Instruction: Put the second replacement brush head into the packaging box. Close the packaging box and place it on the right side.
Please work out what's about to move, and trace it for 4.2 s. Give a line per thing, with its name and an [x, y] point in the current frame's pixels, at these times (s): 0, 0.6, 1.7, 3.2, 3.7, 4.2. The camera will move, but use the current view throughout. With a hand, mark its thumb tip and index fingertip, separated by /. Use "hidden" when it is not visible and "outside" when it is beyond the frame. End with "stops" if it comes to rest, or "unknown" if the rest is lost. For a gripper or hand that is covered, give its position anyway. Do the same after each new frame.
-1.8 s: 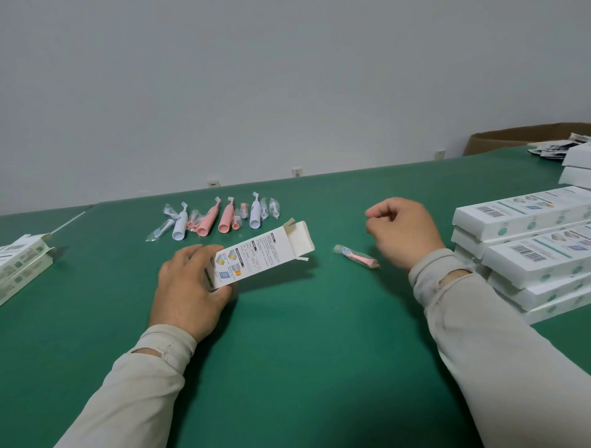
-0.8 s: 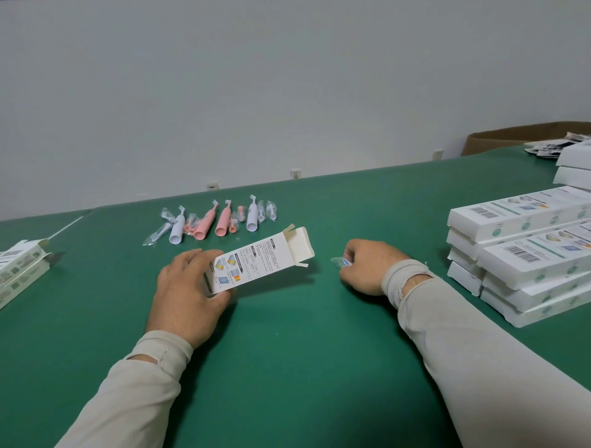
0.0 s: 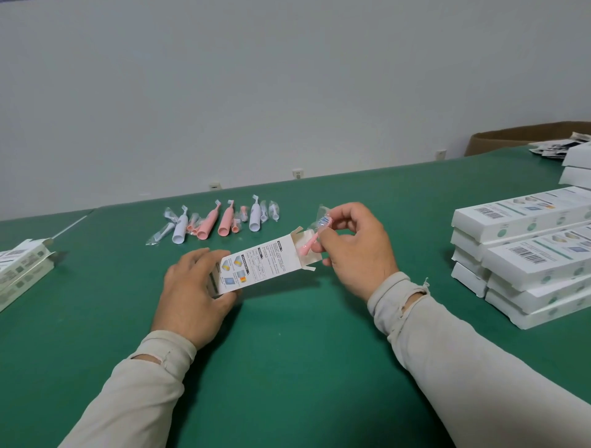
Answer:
wrapped pink brush head: [315, 232] [311, 234] [299, 239] hidden hidden hidden
right hand: [321, 229]/[324, 221] [326, 228]/[333, 225] [321, 229]/[324, 231] [305, 252]/[292, 235] [300, 238]/[310, 227] [301, 243]/[306, 250]

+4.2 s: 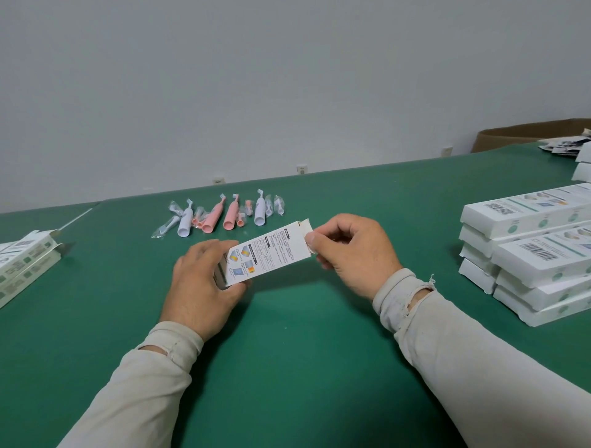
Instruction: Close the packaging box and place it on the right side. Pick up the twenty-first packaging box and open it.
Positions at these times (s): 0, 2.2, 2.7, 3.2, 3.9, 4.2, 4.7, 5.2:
white toothbrush packaging box: [266, 253] outside [507, 234] stops
white toothbrush packaging box: [26, 253] [26, 253] [26, 253] [26, 253] outside [214, 176] [308, 222] [211, 266]
left hand: [243, 280]/[240, 246] [568, 253]/[542, 226] [300, 259]/[299, 257] [136, 283]/[133, 270] outside [159, 230]/[158, 218] [260, 229]/[254, 233] [193, 225]/[225, 239]

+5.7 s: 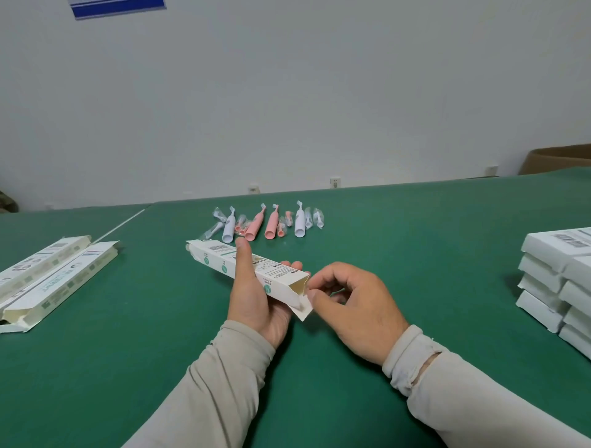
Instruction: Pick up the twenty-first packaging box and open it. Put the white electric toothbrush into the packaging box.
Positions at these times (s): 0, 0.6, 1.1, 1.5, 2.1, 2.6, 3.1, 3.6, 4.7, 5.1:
white toothbrush packaging box: [251, 272] [258, 270] [252, 278] [253, 276] [257, 271] [270, 268] [239, 227] [249, 233] [244, 227] [281, 230]
white electric toothbrush: [299, 221] [299, 221] [299, 221] [299, 221] [299, 221] [299, 221] [299, 221] [299, 221] [335, 251] [349, 275]
wrapped white brush head: [319, 218] [319, 218] [319, 218] [319, 218] [319, 218] [319, 218] [319, 218] hidden [372, 248] [379, 256]
left hand: [244, 236]/[285, 256] [258, 237]/[300, 259] [243, 238]/[286, 256] [245, 234]/[284, 256] [251, 232]/[285, 253] [254, 241]/[295, 254] [239, 250]/[218, 233] [239, 252]/[213, 230] [243, 252]/[211, 224] [268, 267]/[253, 238]
right hand: [309, 295]/[308, 295] [307, 294]/[315, 297] [301, 314]/[295, 279] [307, 301]/[287, 282] [311, 287]/[299, 279] [308, 298]/[313, 297] [336, 229]/[335, 218] [310, 222]/[302, 219] [352, 272]/[343, 251] [341, 285]/[361, 283]

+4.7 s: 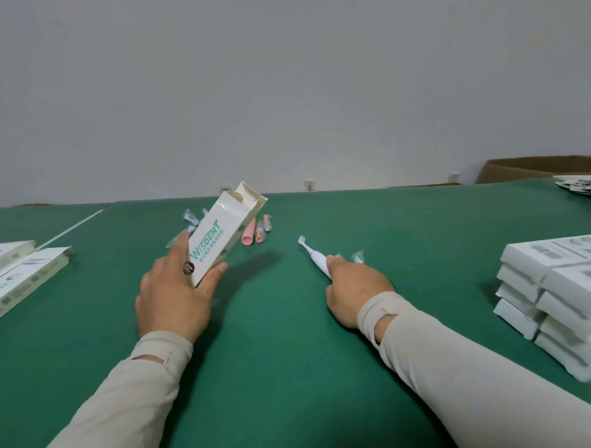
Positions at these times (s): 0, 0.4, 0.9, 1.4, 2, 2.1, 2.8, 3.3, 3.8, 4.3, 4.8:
white toothbrush packaging box: [221, 233] [266, 239] [272, 262] [287, 275] [285, 274] [286, 274] [293, 275] [298, 278] [295, 283] [286, 277] [288, 277]
white electric toothbrush: [319, 260] [336, 287] [380, 225] [370, 234] [354, 253] [367, 251] [380, 236] [379, 238] [373, 243] [404, 234] [370, 265]
wrapped white brush head: [358, 258] [371, 269] [394, 289] stops
left hand: [222, 263]/[185, 232] [250, 280]/[234, 248] [245, 293]/[240, 260] [258, 305]/[261, 271] [260, 305]/[261, 273] [261, 304]/[261, 273] [265, 304]/[261, 269] [266, 308]/[272, 276] [267, 311]/[273, 280] [265, 308]/[269, 276] [264, 307]/[266, 274]
right hand: [339, 282]/[328, 260] [329, 298]/[348, 295] [375, 242]/[382, 257] [362, 244]/[349, 264] [347, 257]/[344, 281] [357, 250]/[354, 280] [372, 240]/[352, 262] [374, 245]/[353, 260] [368, 245]/[349, 270] [373, 235]/[382, 236] [345, 264]/[350, 278]

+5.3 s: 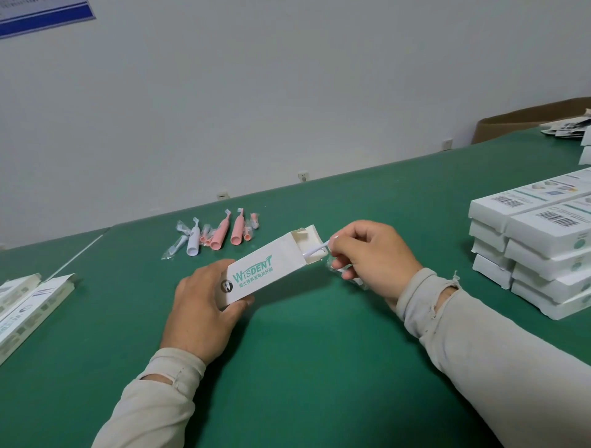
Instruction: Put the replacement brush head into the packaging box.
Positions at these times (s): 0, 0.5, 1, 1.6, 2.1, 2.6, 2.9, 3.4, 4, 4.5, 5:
white electric toothbrush: [317, 249] [317, 255] [315, 258] [309, 255] [316, 264] [316, 264] hidden hidden hidden hidden hidden
wrapped white brush head: [334, 266] [334, 266] [334, 266] [334, 266] [334, 266] [334, 266] [334, 266] [334, 266] [338, 274] [325, 232] [313, 252]
left hand: [247, 297]/[241, 266] [245, 297]/[239, 265] [249, 298]/[242, 264] [244, 295]/[237, 263] [250, 299]/[242, 264] [253, 302]/[247, 267] [255, 304]/[249, 269] [238, 298]/[230, 267] [243, 299]/[235, 265] [242, 299]/[237, 266] [247, 300]/[241, 267]
right hand: [333, 245]/[331, 247] [323, 258]/[313, 249] [322, 251]/[319, 258] [323, 258]/[304, 249] [317, 260]/[311, 259] [314, 259]/[311, 265] [315, 266]/[306, 273] [371, 240]/[365, 246] [341, 271]/[338, 258] [335, 230]/[338, 224] [324, 246]/[319, 246]

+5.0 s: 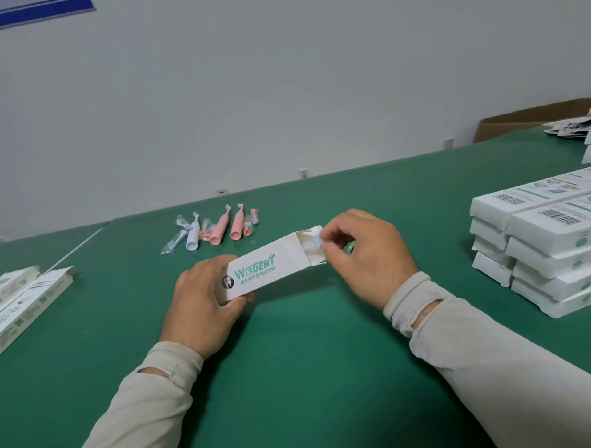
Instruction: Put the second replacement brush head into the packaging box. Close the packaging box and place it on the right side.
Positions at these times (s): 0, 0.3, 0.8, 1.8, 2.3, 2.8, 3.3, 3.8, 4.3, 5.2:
wrapped white brush head: [366, 261] [366, 261] [366, 261] [329, 232] [331, 245] [319, 247] hidden hidden hidden hidden
right hand: [324, 241]/[319, 241] [314, 256]/[313, 253] [384, 230]/[379, 232] [329, 231]/[334, 221] [327, 232]/[323, 225] [319, 241]/[321, 247] [334, 246]/[325, 218] [319, 254]/[303, 239] [317, 250]/[307, 237] [309, 244]/[314, 238]

